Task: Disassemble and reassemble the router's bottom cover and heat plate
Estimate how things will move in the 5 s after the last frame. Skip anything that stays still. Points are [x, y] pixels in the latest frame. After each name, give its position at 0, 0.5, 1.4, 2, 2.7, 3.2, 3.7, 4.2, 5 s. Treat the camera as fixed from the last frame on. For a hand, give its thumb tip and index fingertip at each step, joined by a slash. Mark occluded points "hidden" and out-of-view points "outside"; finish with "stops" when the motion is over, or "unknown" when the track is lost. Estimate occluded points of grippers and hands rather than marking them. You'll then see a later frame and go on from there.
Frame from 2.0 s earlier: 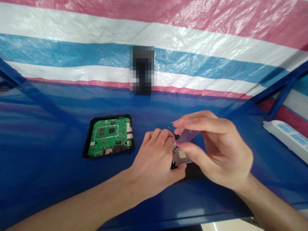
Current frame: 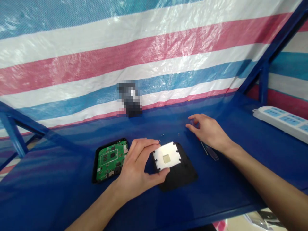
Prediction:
silver heat plate with yellow pad: [167, 157] [164, 155] [168, 159] [158, 158] [163, 152] [163, 151] [165, 154] [157, 152] [168, 156]
clear-handled screwdriver with red collar: [197, 132] [190, 127] stops
left hand: [164, 160]/[162, 149] [163, 161]/[159, 145] [162, 154]/[161, 144] [174, 173]/[165, 141] [161, 161]/[156, 141] [156, 157]/[155, 140] [157, 156]/[159, 142] [170, 163]/[161, 139] [160, 164]/[162, 150]
right hand: [187, 123]/[187, 120] [171, 171]/[163, 138] [166, 165]/[165, 147] [168, 177]/[162, 141] [170, 159]/[166, 138] [170, 159]/[166, 138] [168, 164]/[165, 143] [166, 166]/[160, 138] [181, 163]/[172, 150]

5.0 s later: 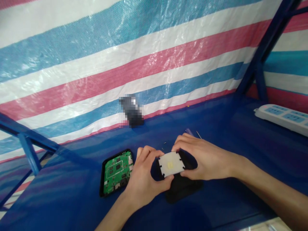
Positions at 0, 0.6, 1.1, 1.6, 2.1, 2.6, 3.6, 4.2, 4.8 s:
silver heat plate with yellow pad: [171, 164] [176, 171] stops
clear-handled screwdriver with red collar: [190, 133] [190, 133] [193, 139] [196, 143] [198, 135] [196, 132] [192, 135] [184, 140] [178, 143]
left hand: [165, 174]/[165, 159] [171, 181]/[170, 168] [172, 180]/[171, 166] [170, 181]/[171, 167] [168, 180]/[171, 167] [169, 180]/[171, 167] [169, 180]/[171, 167] [169, 173]/[170, 161] [166, 165]/[168, 160]
right hand: [185, 171]/[175, 158] [187, 179]/[179, 167] [181, 155]/[176, 147] [189, 133]/[189, 128] [194, 126]/[189, 119] [194, 122]/[190, 116] [190, 123]/[187, 116] [185, 127]/[187, 119] [182, 132]/[184, 124]

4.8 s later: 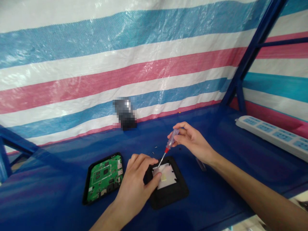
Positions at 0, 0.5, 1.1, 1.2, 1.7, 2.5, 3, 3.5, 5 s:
clear-handled screwdriver with red collar: [168, 148] [167, 148] [167, 149] [167, 149] [167, 146] [164, 145] [164, 145] [168, 144] [178, 155]
left hand: [155, 170]/[158, 164] [155, 168]/[157, 170] [154, 166]/[156, 170] [153, 165]/[155, 169] [151, 163]/[154, 166] [149, 160]/[151, 161] [150, 161]/[152, 161] [146, 158]/[148, 157] [140, 146]/[142, 145]
right hand: [172, 137]/[175, 129] [171, 138]/[174, 130] [171, 138]/[174, 131] [171, 138]/[175, 131] [172, 136]/[176, 129] [173, 135]/[177, 130] [173, 134]/[177, 131] [173, 132]/[177, 127] [141, 132]/[142, 126]

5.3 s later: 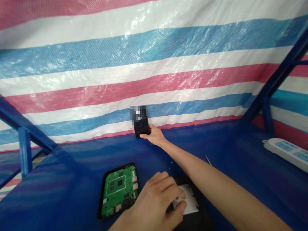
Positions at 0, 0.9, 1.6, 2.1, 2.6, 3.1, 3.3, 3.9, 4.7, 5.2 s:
clear-handled screwdriver with red collar: [200, 178] [200, 178] [200, 178] [200, 178] [203, 177] [198, 165] stops
black smartphone: [141, 121] [138, 123] [91, 158] stops
left hand: [179, 199]/[183, 204] [182, 201]/[183, 206] [177, 210]/[181, 219] [173, 201]/[176, 207] [176, 192]/[179, 192] [178, 210]/[180, 189] [179, 212]/[179, 188] [179, 198]/[182, 193] [193, 213]/[187, 189] [195, 216]/[188, 187]
right hand: [143, 131]/[145, 127] [138, 134]/[139, 131] [92, 159]/[96, 154] [118, 134]/[124, 138] [188, 156]/[191, 158] [188, 147]/[187, 146] [193, 145]/[191, 141] [198, 146]/[196, 142] [195, 148]/[195, 145] [195, 148]/[195, 145]

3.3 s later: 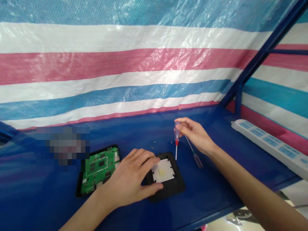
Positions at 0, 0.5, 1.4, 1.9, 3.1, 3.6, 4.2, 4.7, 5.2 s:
clear-handled screwdriver with red collar: [177, 141] [175, 141] [176, 142] [176, 142] [177, 142] [177, 141] [176, 146] [173, 148] [172, 148]
left hand: [158, 181]/[159, 163] [158, 170]/[161, 166] [169, 180]/[166, 163] [171, 183]/[168, 161] [168, 181]/[167, 162] [170, 183]/[168, 162] [170, 183]/[168, 162] [164, 200]/[162, 159] [160, 204]/[159, 159]
right hand: [174, 125]/[174, 122] [178, 126]/[178, 123] [176, 128]/[176, 126] [176, 128]/[177, 126] [179, 126]/[178, 124] [179, 127]/[179, 124] [179, 145]/[172, 137] [173, 146]/[168, 141] [174, 145]/[170, 136]

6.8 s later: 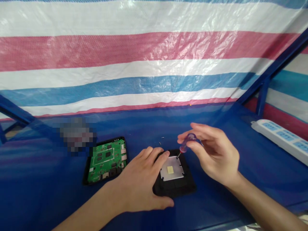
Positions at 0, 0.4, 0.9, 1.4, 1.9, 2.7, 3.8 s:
right hand: [187, 142]/[188, 127] [188, 143]/[190, 128] [184, 147]/[188, 134] [186, 144]/[186, 140] [187, 144]/[182, 137] [183, 149]/[184, 140] [190, 146]/[186, 138]

